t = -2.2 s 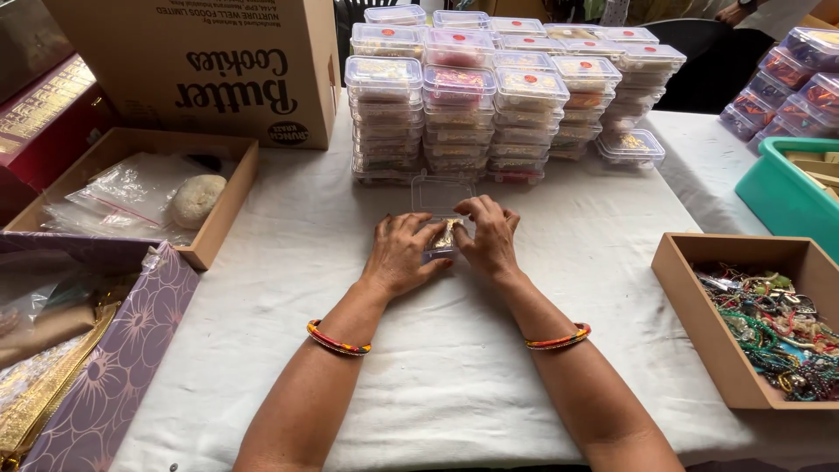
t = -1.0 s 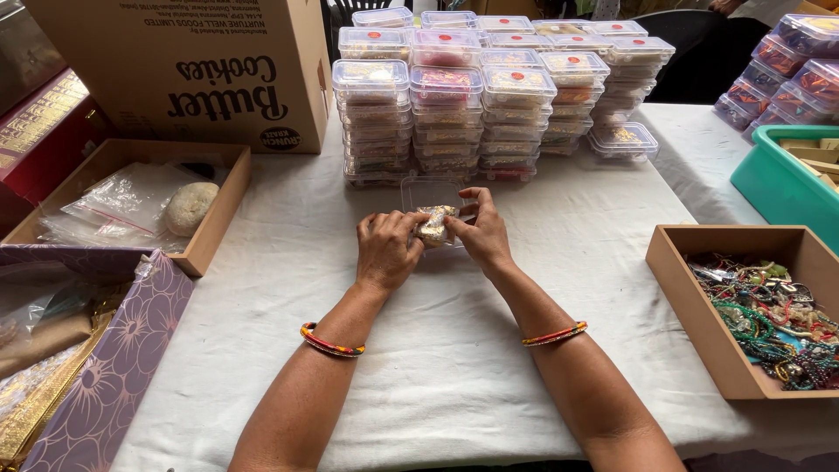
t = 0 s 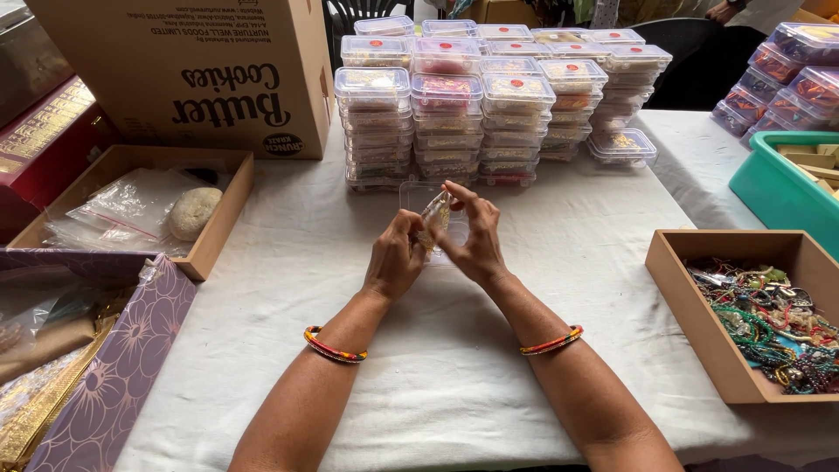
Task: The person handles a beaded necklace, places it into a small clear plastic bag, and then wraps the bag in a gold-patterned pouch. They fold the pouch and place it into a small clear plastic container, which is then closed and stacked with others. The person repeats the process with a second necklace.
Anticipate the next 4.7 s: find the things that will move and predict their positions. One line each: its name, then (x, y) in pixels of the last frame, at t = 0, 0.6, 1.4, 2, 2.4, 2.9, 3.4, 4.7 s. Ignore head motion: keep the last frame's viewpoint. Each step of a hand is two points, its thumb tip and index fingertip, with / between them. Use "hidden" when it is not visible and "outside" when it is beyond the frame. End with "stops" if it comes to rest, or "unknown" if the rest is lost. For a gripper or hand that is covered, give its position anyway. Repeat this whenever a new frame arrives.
small clear plastic container: (437, 236) (437, 236) (437, 236) (437, 236) (437, 236) (424, 244) (425, 239) (415, 232)
gold-patterned pouch: (435, 216) (436, 217) (406, 210) (421, 231) (424, 243) (431, 250) (434, 246) (420, 231)
left hand: (419, 238)/(418, 223) (416, 239)/(424, 221) (403, 225)/(397, 196) (401, 232)/(396, 213) (399, 234)/(410, 237) (416, 253)/(407, 251) (435, 274)/(407, 249) (424, 251)/(413, 218)
right hand: (432, 227)/(448, 184) (450, 229)/(459, 195) (420, 248)/(417, 231) (444, 231)/(439, 221) (443, 252)/(436, 249) (445, 246)/(450, 195) (442, 254)/(468, 175) (437, 235)/(442, 193)

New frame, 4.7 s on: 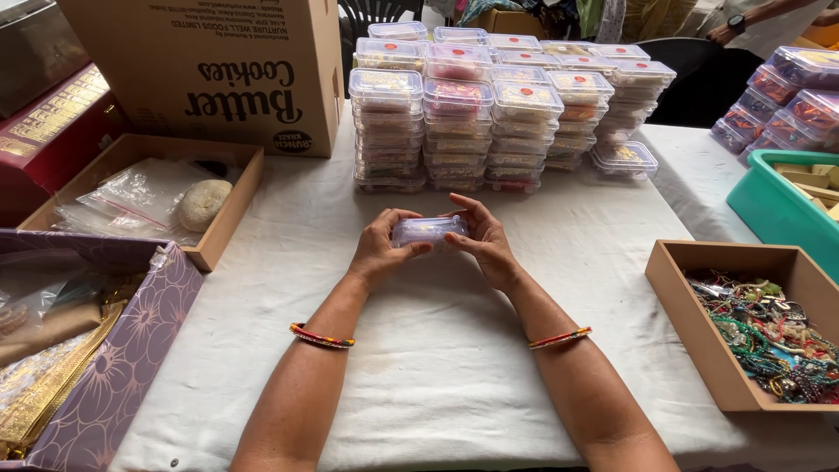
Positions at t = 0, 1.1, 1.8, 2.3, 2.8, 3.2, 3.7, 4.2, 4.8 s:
small clear plastic container: (429, 231) (435, 241) (432, 244) (436, 231) (568, 207) (558, 176) (562, 164) stops
gold-patterned pouch: (429, 232) (433, 248) (431, 250) (439, 229) hidden hidden hidden hidden hidden
left hand: (432, 252)/(421, 219) (429, 237)/(430, 220) (428, 240)/(427, 211) (427, 255)/(425, 235) stops
right hand: (446, 237)/(452, 196) (448, 228)/(440, 215) (441, 238)/(438, 214) (454, 247)/(454, 223) (581, 218)/(585, 209) (561, 191)/(571, 179) (576, 184)/(594, 144) (754, 272)/(762, 244) (787, 243)/(787, 234)

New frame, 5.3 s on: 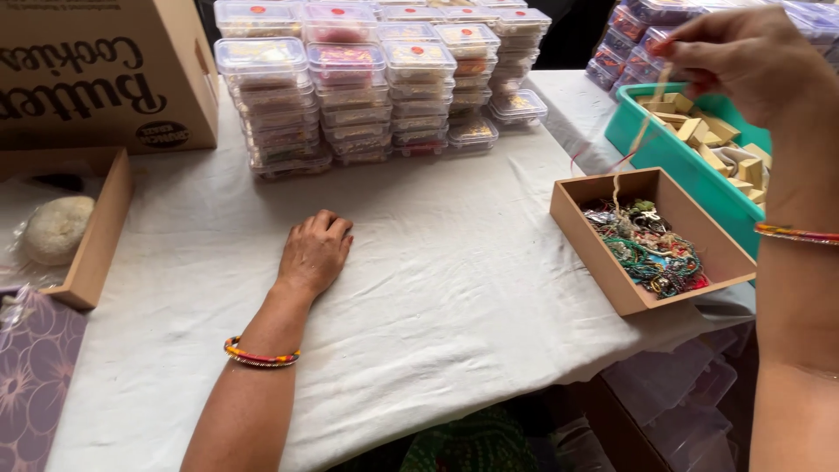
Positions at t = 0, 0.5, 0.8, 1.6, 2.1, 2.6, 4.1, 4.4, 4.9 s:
beige beaded necklace: (638, 138) (468, 244) (468, 244) (488, 237) (394, 212) (363, 227) (401, 213) (380, 221) (385, 212)
red and dark beaded necklace: (596, 167) (388, 296) (370, 295) hidden hidden hidden hidden hidden hidden
left hand: (350, 238)/(347, 228) (343, 233)/(344, 216) (368, 243)/(378, 210) (407, 216)/(418, 209) (274, 219)/(289, 215) (263, 234)/(269, 225) (331, 255)/(303, 215) (332, 255)/(310, 205) (329, 257)/(300, 213)
right hand: (676, 50)/(662, 48) (446, 186)/(422, 158) (398, 334)/(370, 308) (613, 223)/(588, 189) (492, 199)/(486, 193) (470, 207)/(467, 191) (494, 192)/(512, 189) (382, 216)/(380, 177) (420, 199)/(434, 174)

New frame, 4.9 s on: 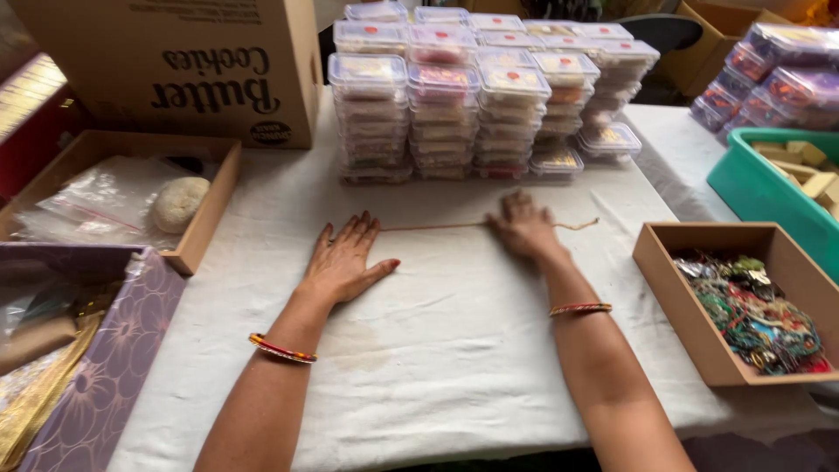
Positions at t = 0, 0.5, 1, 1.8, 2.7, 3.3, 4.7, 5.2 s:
beige beaded necklace: (459, 226) (477, 223) (468, 228) (504, 232) (497, 246) (501, 244) (502, 246) (494, 250)
left hand: (397, 263)/(375, 218) (389, 255)/(371, 220) (368, 245)/(369, 237) (390, 219)/(403, 226) (401, 237)/(401, 221) (395, 222)/(399, 232) (406, 234)/(414, 244) (391, 218)/(408, 223)
right hand: (489, 216)/(506, 193) (579, 173)/(553, 171) (496, 197)/(506, 184) (415, 230)/(423, 228) (393, 267)/(401, 258) (407, 248)/(406, 238) (415, 235)/(420, 233) (414, 235)/(416, 248)

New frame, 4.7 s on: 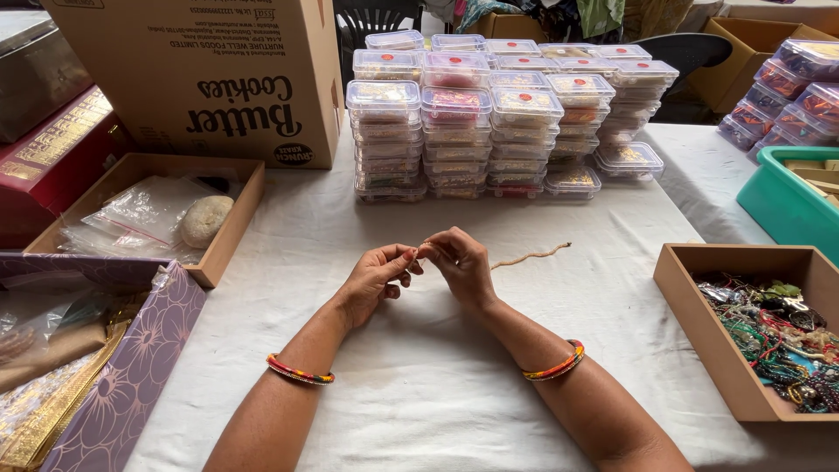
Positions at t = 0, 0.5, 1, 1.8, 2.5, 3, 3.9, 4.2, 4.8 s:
beige beaded necklace: (509, 262) (501, 266) (414, 250) (408, 236) (410, 237) (447, 236) (440, 233) (437, 239) (440, 240)
left hand: (412, 249)/(421, 260) (398, 234)/(414, 238) (411, 249)/(417, 252) (406, 245)/(412, 235) (408, 241)/(416, 231) (442, 226)/(447, 244) (433, 237)/(441, 240) (433, 237)/(432, 239) (441, 235)/(442, 228)
right hand: (422, 251)/(427, 249) (422, 251)/(424, 263) (417, 258)/(424, 252) (412, 267)/(415, 261) (412, 267)/(425, 264) (458, 223)/(451, 224) (448, 239)/(443, 233) (443, 243)/(442, 238) (443, 246)/(446, 233)

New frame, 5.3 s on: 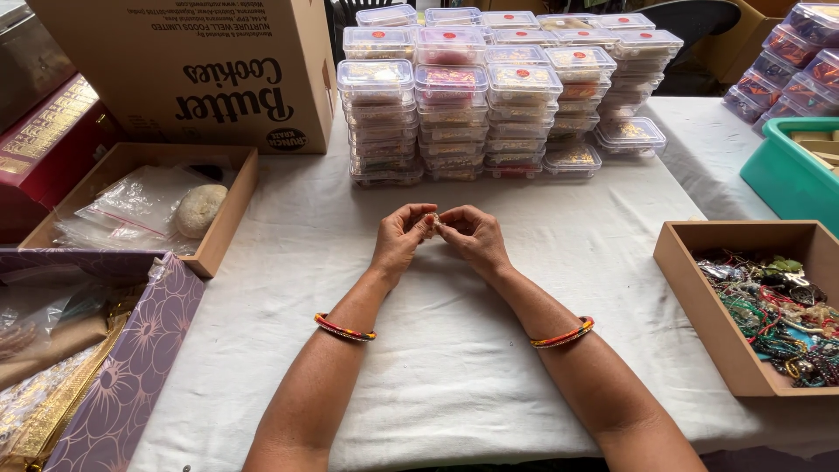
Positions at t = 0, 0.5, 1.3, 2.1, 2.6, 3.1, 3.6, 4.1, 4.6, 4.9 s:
left hand: (433, 216)/(436, 209) (435, 220)/(437, 208) (443, 233)/(439, 209) (428, 226)/(416, 193) (418, 230)/(406, 189) (421, 222)/(420, 202) (417, 216)/(407, 194) (419, 218)/(405, 186) (428, 234)/(397, 179) (430, 232)/(403, 183)
right hand: (439, 226)/(442, 219) (451, 218)/(448, 212) (446, 223)/(447, 219) (430, 234)/(430, 231) (423, 233)/(415, 209) (437, 220)/(432, 205) (432, 225)/(424, 215) (434, 224)/(424, 209) (432, 228)/(425, 213) (433, 233)/(426, 220)

